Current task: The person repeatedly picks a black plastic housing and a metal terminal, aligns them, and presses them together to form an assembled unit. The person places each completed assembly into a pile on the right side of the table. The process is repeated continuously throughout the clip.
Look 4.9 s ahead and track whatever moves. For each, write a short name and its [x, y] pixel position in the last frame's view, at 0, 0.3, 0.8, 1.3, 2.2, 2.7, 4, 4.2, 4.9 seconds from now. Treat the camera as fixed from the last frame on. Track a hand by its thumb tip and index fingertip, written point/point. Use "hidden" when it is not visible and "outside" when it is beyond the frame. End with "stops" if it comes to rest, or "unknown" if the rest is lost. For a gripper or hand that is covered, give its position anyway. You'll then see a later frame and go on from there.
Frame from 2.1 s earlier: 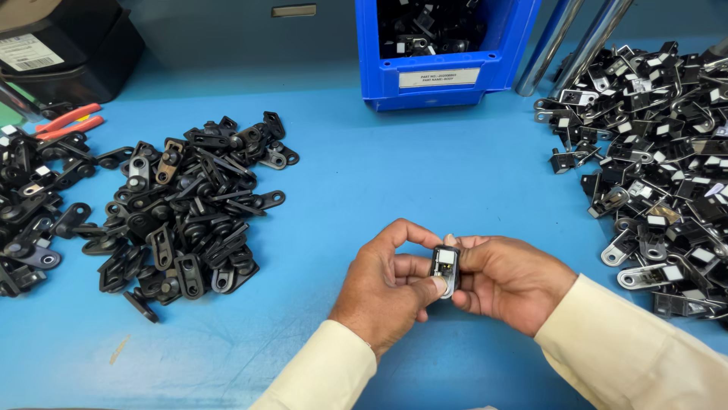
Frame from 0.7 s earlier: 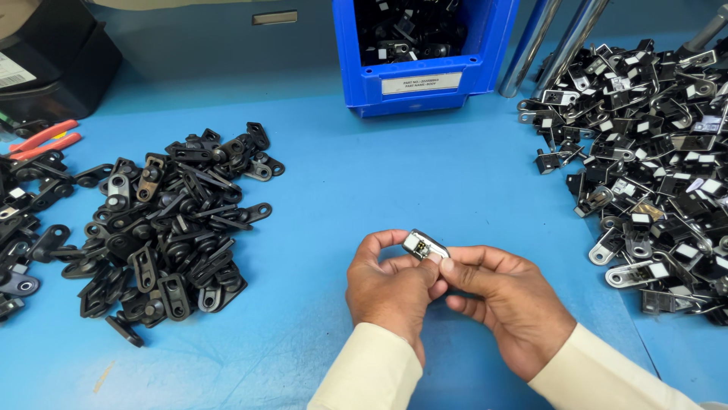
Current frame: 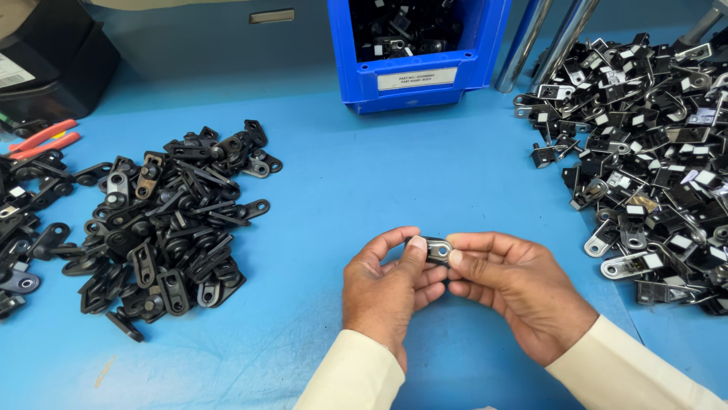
black housing and metal terminal assembly: [431, 249] [432, 253] [431, 254] [436, 255] [446, 235] [439, 237] [461, 243] [462, 246] [460, 237]
left hand: [419, 233]/[421, 233] [430, 243]/[423, 239] [425, 237]/[419, 237] [442, 242]/[431, 242] [442, 227]/[431, 232] [451, 234]/[432, 229] [468, 236]/[438, 223] [427, 222]/[435, 241] [471, 253]/[451, 231]
right hand: [463, 253]/[453, 250] [461, 250]/[457, 250] [456, 257]/[454, 247] [460, 250]/[451, 253] [463, 234]/[457, 245] [464, 242]/[447, 252] [487, 218]/[469, 247] [473, 224]/[468, 232] [486, 225]/[476, 227]

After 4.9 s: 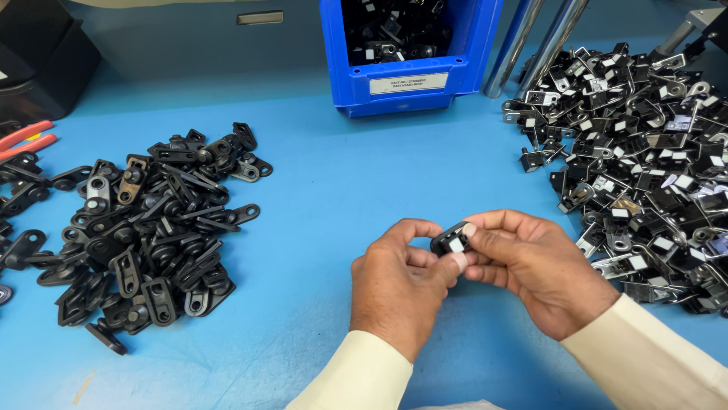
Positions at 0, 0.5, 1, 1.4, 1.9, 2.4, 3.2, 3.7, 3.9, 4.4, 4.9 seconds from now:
black housing and metal terminal assembly: [452, 240] [441, 242] [438, 246] [437, 265] hidden hidden hidden hidden hidden hidden hidden
black plastic housing: hidden hidden hidden hidden hidden hidden [398, 244] [428, 264] [427, 261] [427, 256] [421, 253]
metal terminal with white pad: [532, 161] [532, 161] [532, 161] [532, 161] [532, 161] [532, 161] [481, 190] [459, 218] [447, 243] [432, 247] [430, 250]
left hand: [463, 257]/[442, 235] [432, 257]/[429, 232] [426, 235]/[425, 252] [431, 265]/[419, 273] [351, 264]/[357, 266] [241, 206]/[240, 199] [407, 254]/[372, 218] [409, 264]/[415, 233] [408, 260]/[401, 247] [409, 257]/[409, 255] [410, 250]/[415, 252]
right hand: [476, 228]/[466, 230] [466, 221]/[453, 233] [454, 226]/[439, 230] [439, 245]/[432, 251] [448, 198]/[440, 193] [473, 264]/[459, 259] [480, 195]/[483, 176] [468, 227]/[461, 203] [453, 257]/[451, 232] [438, 261]/[438, 234] [436, 265]/[428, 239]

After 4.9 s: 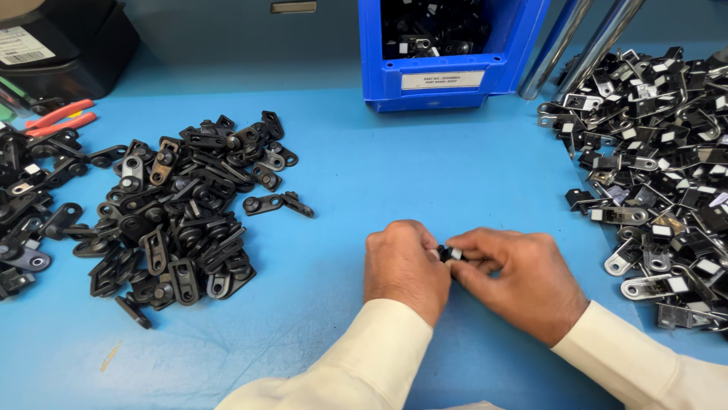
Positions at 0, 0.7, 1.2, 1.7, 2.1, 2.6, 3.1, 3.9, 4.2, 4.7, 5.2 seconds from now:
left hand: [429, 250]/[433, 253] [454, 265]/[430, 248] [447, 269]/[438, 254] [454, 263]/[442, 233] [457, 261]/[446, 234] [453, 263]/[447, 239] [452, 265]/[446, 230] [462, 256]/[429, 243] [454, 250]/[438, 237] [442, 242]/[432, 245] [451, 242]/[434, 239]
right hand: [455, 268]/[448, 241] [464, 246]/[459, 245] [459, 244]/[457, 241] [469, 248]/[465, 262] [475, 247]/[473, 260] [472, 256]/[474, 259] [466, 266]/[458, 272] [479, 261]/[468, 264] [478, 260]/[471, 259] [485, 248]/[474, 250] [468, 250]/[461, 242]

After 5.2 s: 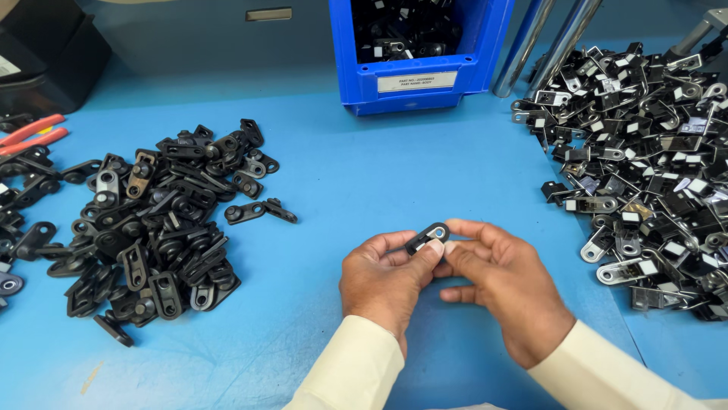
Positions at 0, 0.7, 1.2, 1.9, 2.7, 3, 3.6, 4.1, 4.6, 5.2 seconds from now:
black plastic housing: [427, 239] [437, 272] hidden hidden hidden hidden hidden hidden hidden hidden
metal terminal with white pad: [431, 237] [437, 270] hidden hidden hidden hidden hidden hidden hidden hidden
black plastic housing: [281, 211] [281, 211] [290, 215] [406, 268] [403, 250] [402, 249] [432, 263] [425, 254] [423, 251] [421, 248]
metal terminal with white pad: [556, 191] [556, 191] [529, 201] [495, 214] [505, 230] [452, 250] [441, 247] [435, 252] [438, 252] [427, 248]
left hand: [435, 239]/[419, 237] [411, 255]/[417, 265] [274, 213]/[296, 199] [395, 261]/[410, 243] [389, 247]/[392, 229] [387, 247]/[382, 243] [409, 253]/[410, 254] [420, 256]/[411, 262] [421, 266]/[419, 254] [433, 254]/[413, 237]
right hand: [453, 246]/[445, 239] [435, 245]/[441, 256] [551, 183]/[554, 162] [508, 208]/[505, 184] [502, 243]/[507, 219] [454, 260]/[450, 232] [443, 261]/[443, 234] [439, 266]/[436, 241] [438, 261]/[436, 245] [444, 242]/[432, 238]

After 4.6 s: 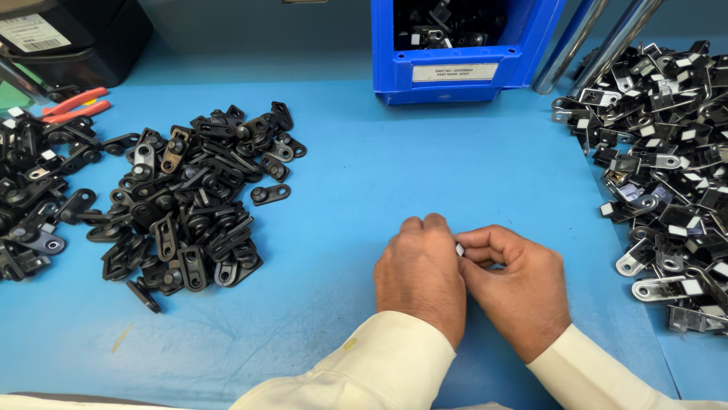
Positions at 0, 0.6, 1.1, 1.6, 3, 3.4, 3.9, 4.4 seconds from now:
black plastic housing: [444, 248] [442, 244] [443, 255] [436, 242] [451, 256] [452, 262] [474, 267] [478, 276]
metal terminal with white pad: [460, 251] [448, 245] [448, 255] [444, 242] [449, 255] [454, 263] [481, 273] [488, 280]
left hand: [440, 263]/[439, 250] [454, 252]/[435, 233] [425, 251]/[412, 239] [436, 250]/[404, 227] [452, 264]/[441, 232] [456, 269]/[439, 233] [448, 274]/[459, 232] [451, 285]/[471, 252]
right hand: [458, 260]/[457, 243] [466, 241]/[454, 236] [452, 244]/[446, 234] [442, 247]/[446, 231] [459, 244]/[459, 261] [470, 252]/[469, 264] [499, 222]/[474, 243] [479, 245]/[474, 262]

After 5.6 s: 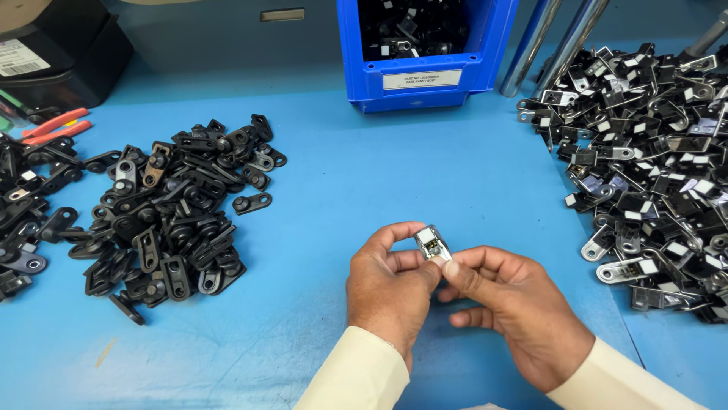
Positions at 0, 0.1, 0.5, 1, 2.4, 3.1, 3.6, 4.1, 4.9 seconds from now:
black plastic housing: [433, 247] [433, 249] [440, 262] [439, 270] [449, 247] [463, 238] [451, 234] [464, 234] [474, 239]
metal terminal with white pad: [432, 246] [432, 248] [440, 262] [440, 271] [449, 248] [465, 238] [456, 232] [468, 234] [482, 241]
left hand: [437, 260]/[425, 231] [439, 265]/[427, 237] [453, 252]/[440, 237] [448, 254]/[438, 250] [453, 230]/[440, 233] [459, 231]/[449, 246] [454, 228]/[435, 235] [457, 227]/[453, 239] [475, 239]/[461, 232]
right hand: [455, 267]/[441, 274] [458, 265]/[443, 274] [463, 276]/[461, 287] [465, 262]/[452, 282] [475, 256]/[465, 265] [491, 231]/[474, 245] [478, 241]/[491, 206] [487, 242]/[482, 230] [493, 221]/[494, 224]

